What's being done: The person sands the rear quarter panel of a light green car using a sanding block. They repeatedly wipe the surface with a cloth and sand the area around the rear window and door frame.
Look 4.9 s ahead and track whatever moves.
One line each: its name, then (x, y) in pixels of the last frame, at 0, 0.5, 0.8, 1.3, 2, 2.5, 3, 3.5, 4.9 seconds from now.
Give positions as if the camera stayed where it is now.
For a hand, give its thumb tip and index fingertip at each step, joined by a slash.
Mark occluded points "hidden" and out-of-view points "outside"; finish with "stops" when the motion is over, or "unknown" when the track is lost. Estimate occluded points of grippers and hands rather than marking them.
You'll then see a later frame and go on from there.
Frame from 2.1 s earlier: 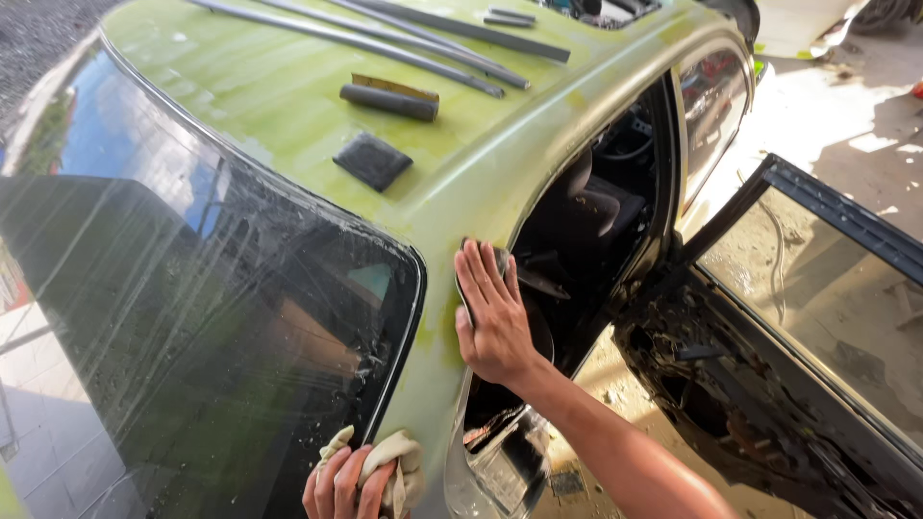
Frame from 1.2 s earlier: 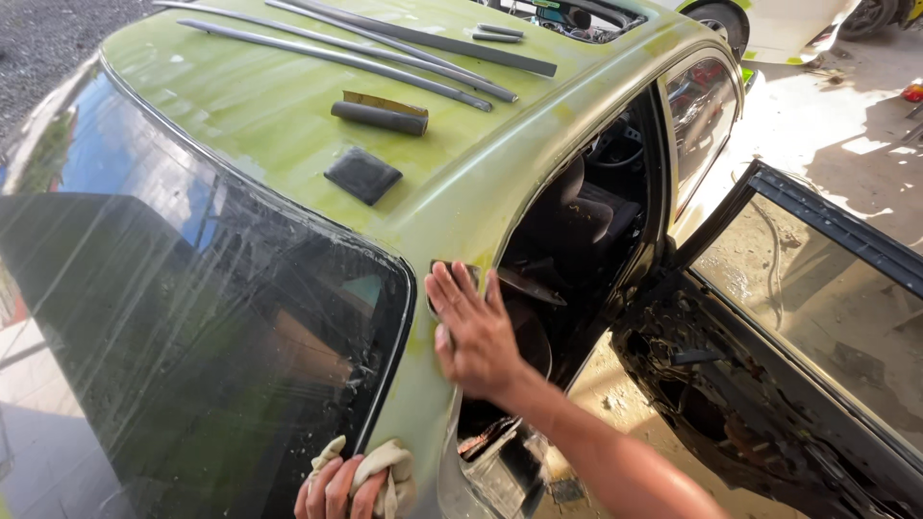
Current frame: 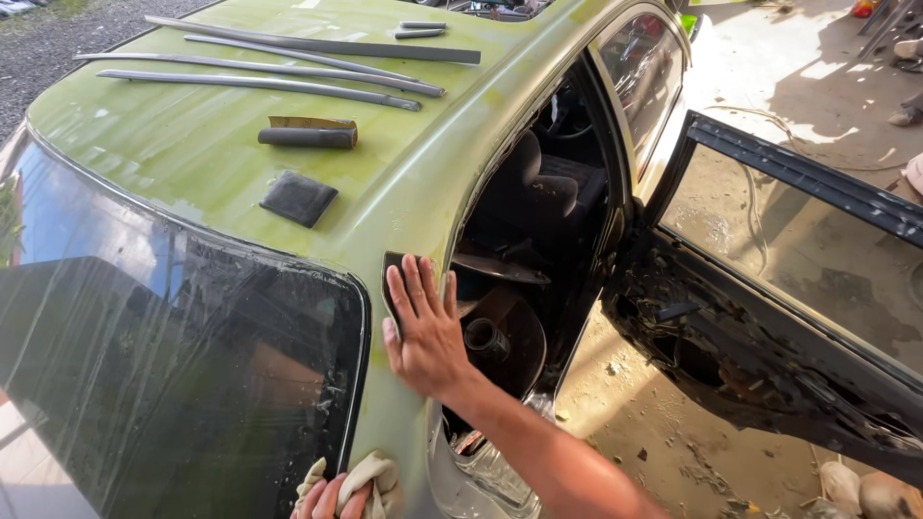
dark sandpaper sanding block: (407, 284) (436, 216) (434, 213) (394, 359) (406, 364) (401, 414) (414, 400) (400, 408) (387, 401)
beige wiping cloth: (365, 482) (367, 477) (366, 478) (365, 481) (367, 491) (366, 495) (360, 503) (355, 504) outside
left hand: (380, 475)/(367, 482) (373, 469)/(376, 481) (354, 473)/(367, 488) (375, 488)/(372, 479) (392, 516)/(372, 491) outside/(369, 496) outside/(352, 506) outside/(346, 505) outside
right hand: (388, 327)/(394, 276) (422, 254)/(433, 208) (420, 249)/(433, 203) (378, 412)/(378, 358) (391, 415)/(391, 363) (388, 467)/(389, 415) (397, 444)/(405, 393) (378, 459)/(381, 405) (380, 441)/(368, 388)

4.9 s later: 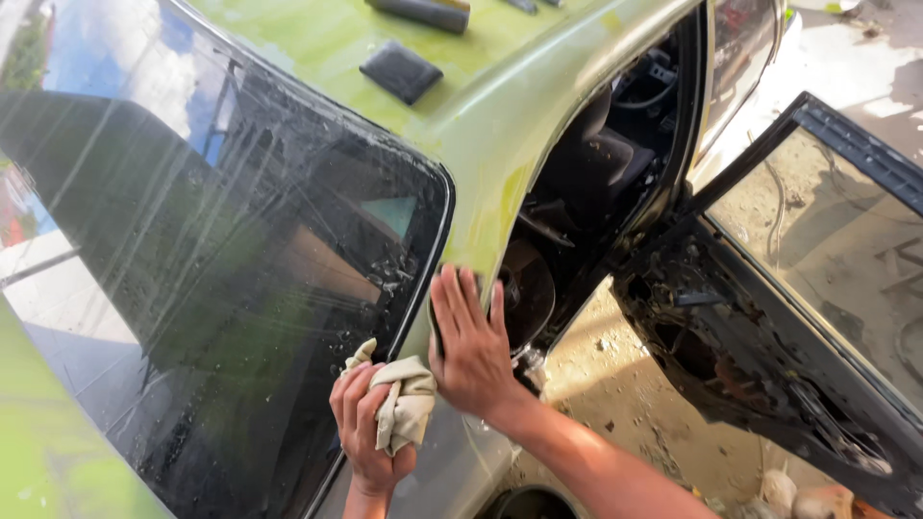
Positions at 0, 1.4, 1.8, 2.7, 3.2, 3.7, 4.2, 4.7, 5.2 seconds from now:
dark sandpaper sanding block: (454, 300) hidden (628, 300) (611, 186) (496, 134) (446, 143) (439, 148) (472, 175) (457, 157)
beige wiping cloth: (401, 396) (475, 222) (493, 140) (436, 131) (402, 278) stops
left hand: (405, 445)/(393, 394) (495, 243)/(484, 219) (520, 170)/(506, 141) (479, 143)/(459, 125) (434, 285)/(405, 278) (427, 292)/(400, 279) stops

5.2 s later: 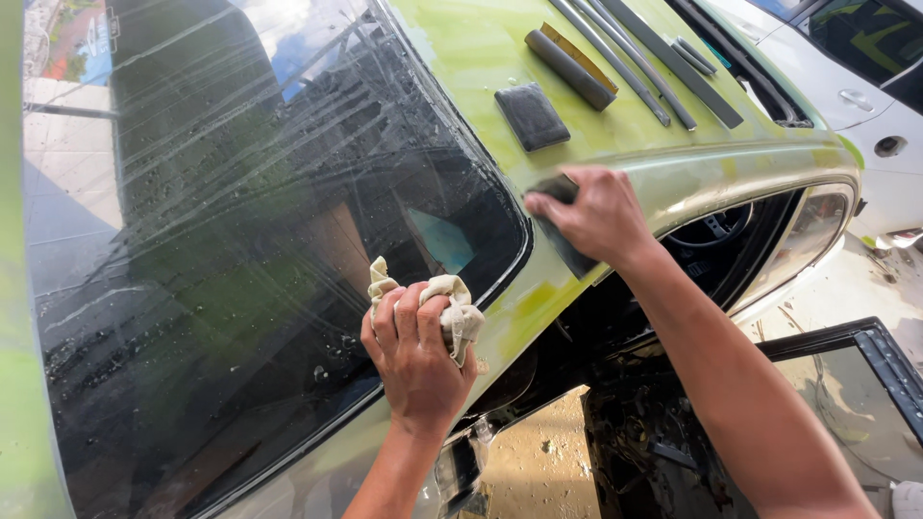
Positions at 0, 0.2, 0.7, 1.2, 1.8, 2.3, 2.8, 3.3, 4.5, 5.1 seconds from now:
dark sandpaper sanding block: (560, 221) (558, 197) (573, 205) (553, 198) (572, 245) (670, 280) (579, 258) hidden hidden hidden
right hand: (528, 205)/(549, 219) (525, 195)/(552, 203) (535, 198)/(553, 199) (518, 190)/(542, 198) (534, 233)/(550, 233) (645, 283)/(672, 287) (570, 277)/(572, 244) (569, 234)/(570, 205) (563, 283)/(548, 256) (602, 240)/(586, 219)

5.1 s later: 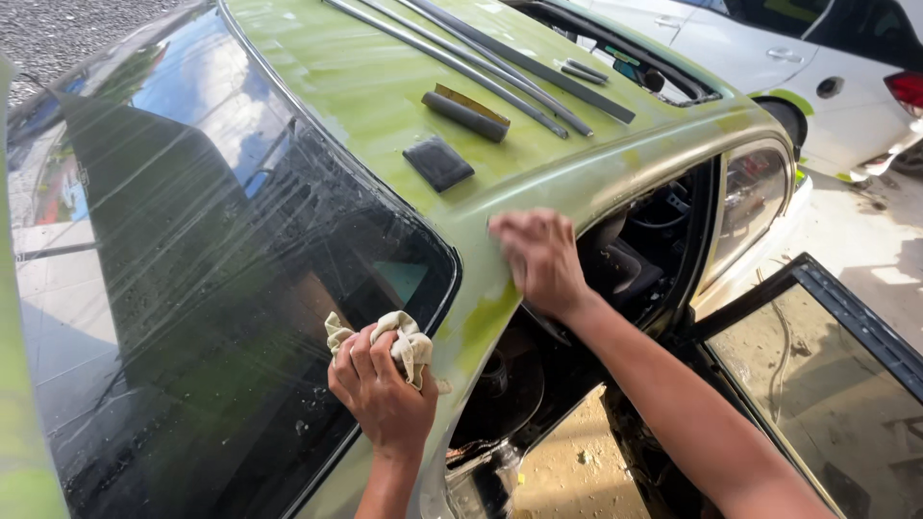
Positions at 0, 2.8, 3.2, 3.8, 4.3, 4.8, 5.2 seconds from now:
dark sandpaper sanding block: hidden hidden (583, 399) (547, 295) (550, 294) (551, 294) (544, 284)
beige wiping cloth: (398, 342) (571, 151) stops
left hand: (418, 368)/(395, 345) (549, 317)/(549, 253) (475, 392)/(447, 332) (459, 388)/(428, 336) stops

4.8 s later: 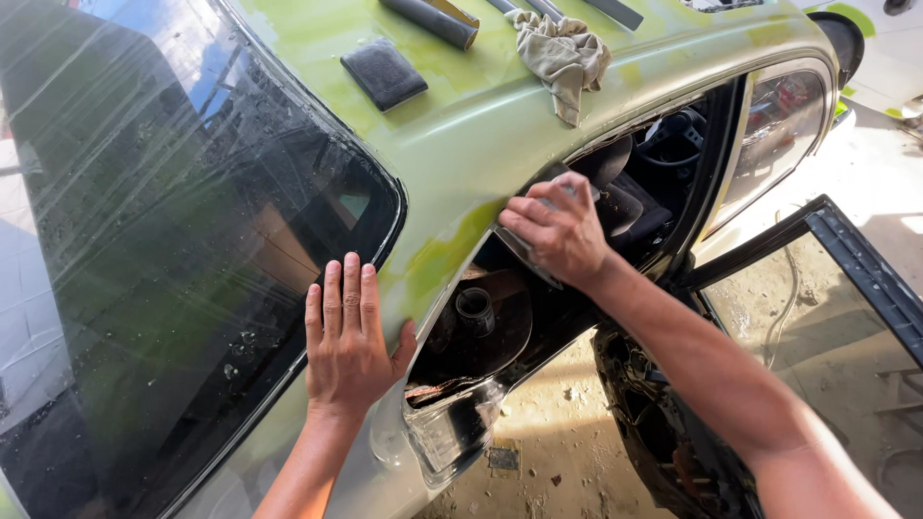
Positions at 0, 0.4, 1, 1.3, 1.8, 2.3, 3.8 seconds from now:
dark sandpaper sanding block: (516, 231) (507, 219) (502, 219) (499, 220) (495, 220) (566, 263) (495, 256)
right hand: (523, 230)/(499, 233) (532, 220)/(513, 228) (496, 226)/(499, 238) (505, 218)/(500, 230) (508, 217)/(497, 227) (558, 251)/(563, 238) (486, 272)/(496, 245)

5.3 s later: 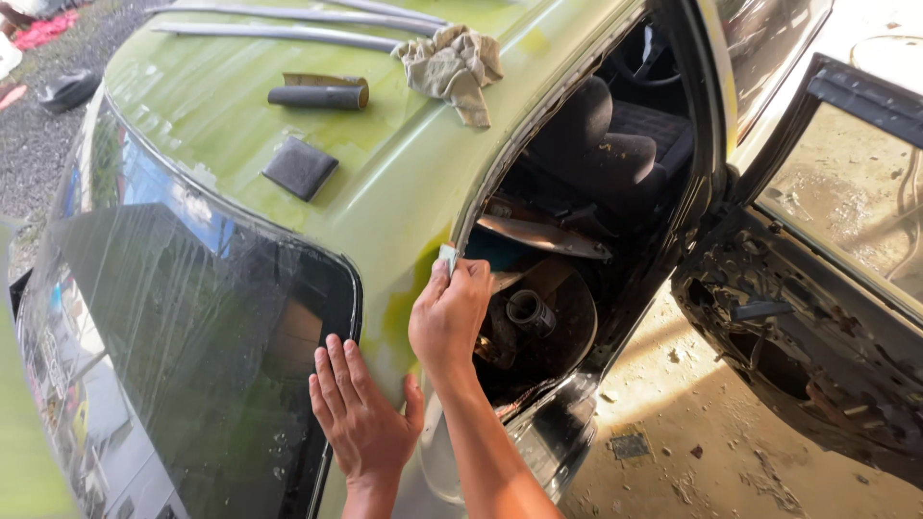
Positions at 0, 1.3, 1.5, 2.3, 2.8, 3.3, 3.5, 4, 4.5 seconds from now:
dark sandpaper sanding block: (447, 261) (542, 421) (534, 444) (447, 296) (440, 296) (443, 316) (441, 312) (448, 293) (448, 300)
left hand: (409, 380)/(349, 349) (451, 283)/(371, 244) (458, 259)/(381, 211) (416, 386)/(375, 330) stops
right hand: (448, 266)/(438, 276) (555, 397)/(526, 389) (544, 428)/(517, 430) (457, 331)/(448, 290) (452, 327)/(440, 291) (451, 340)/(441, 305) (450, 336)/(442, 301) (453, 326)/(445, 293) (457, 324)/(447, 293)

